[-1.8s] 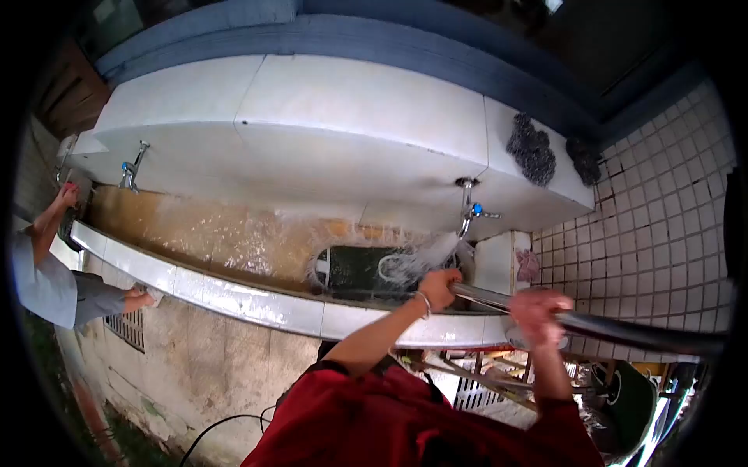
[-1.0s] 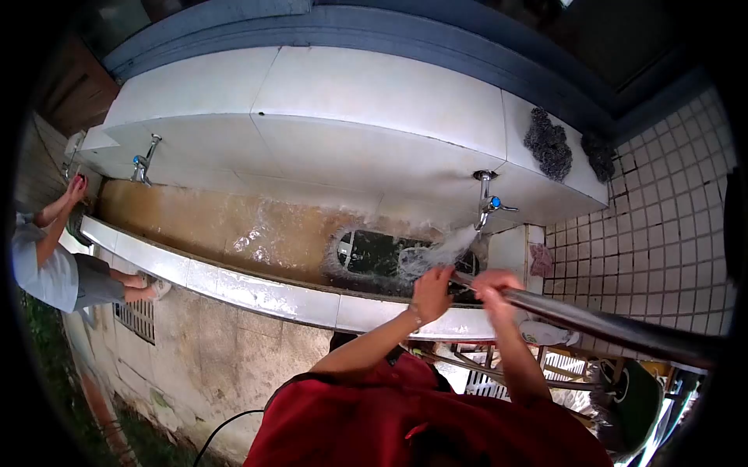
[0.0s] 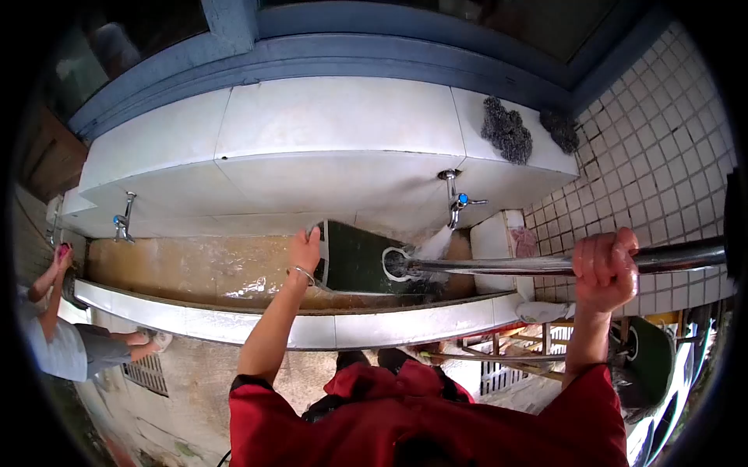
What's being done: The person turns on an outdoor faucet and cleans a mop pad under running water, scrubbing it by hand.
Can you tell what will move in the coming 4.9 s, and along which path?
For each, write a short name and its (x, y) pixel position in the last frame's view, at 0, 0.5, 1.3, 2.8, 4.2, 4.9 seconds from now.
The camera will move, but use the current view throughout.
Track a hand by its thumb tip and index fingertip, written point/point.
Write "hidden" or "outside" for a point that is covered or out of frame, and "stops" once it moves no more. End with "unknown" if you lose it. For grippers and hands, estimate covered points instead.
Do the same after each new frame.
flat mop with gray pad and metal pole: (395, 264) (442, 255) (408, 275) (413, 277) (411, 271) (487, 256)
left hand: (318, 229)/(313, 235) (413, 234)/(396, 232) (317, 287)/(309, 279) (400, 322)/(403, 315) (302, 291)/(304, 289) (380, 249)/(381, 258)
right hand: (620, 248)/(617, 263) (645, 360)/(633, 368) (557, 396)/(547, 406) (458, 368)/(462, 362) (478, 383)/(482, 372) (524, 386)/(533, 375)

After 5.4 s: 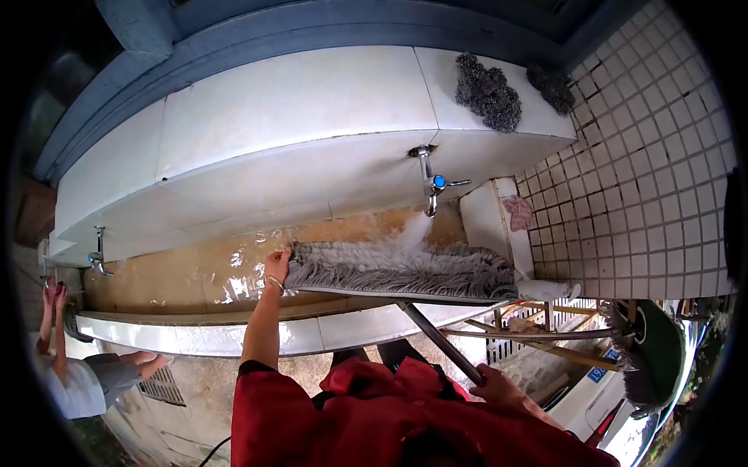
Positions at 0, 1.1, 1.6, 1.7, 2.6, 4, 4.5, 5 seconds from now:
flat mop with gray pad and metal pole: (400, 273) (437, 246) (304, 286) (292, 291) (478, 238) (368, 265) (393, 257) (386, 254)
left hand: (292, 248)/(290, 255) (321, 247)/(320, 254) (188, 312)/(192, 315) (176, 319)/(181, 320) (343, 229)/(356, 231) (254, 287)/(248, 280) (337, 273)/(313, 258) (328, 269)/(307, 253)
right hand: (472, 389)/(480, 378) (502, 378)/(510, 365) (424, 377)/(425, 365) (417, 379)/(418, 368) (530, 384)/(540, 371) (465, 371)/(469, 359) (442, 353)/(449, 348) (438, 325)/(449, 327)

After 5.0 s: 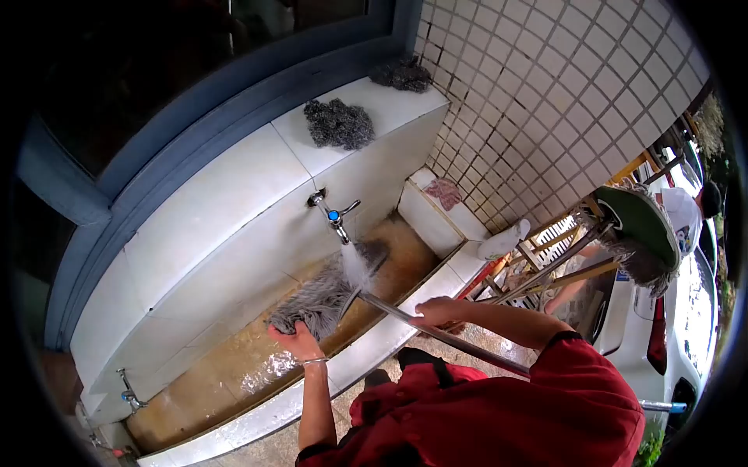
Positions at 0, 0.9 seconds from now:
right hand: (412, 324)/(427, 321) (485, 211)/(484, 204)

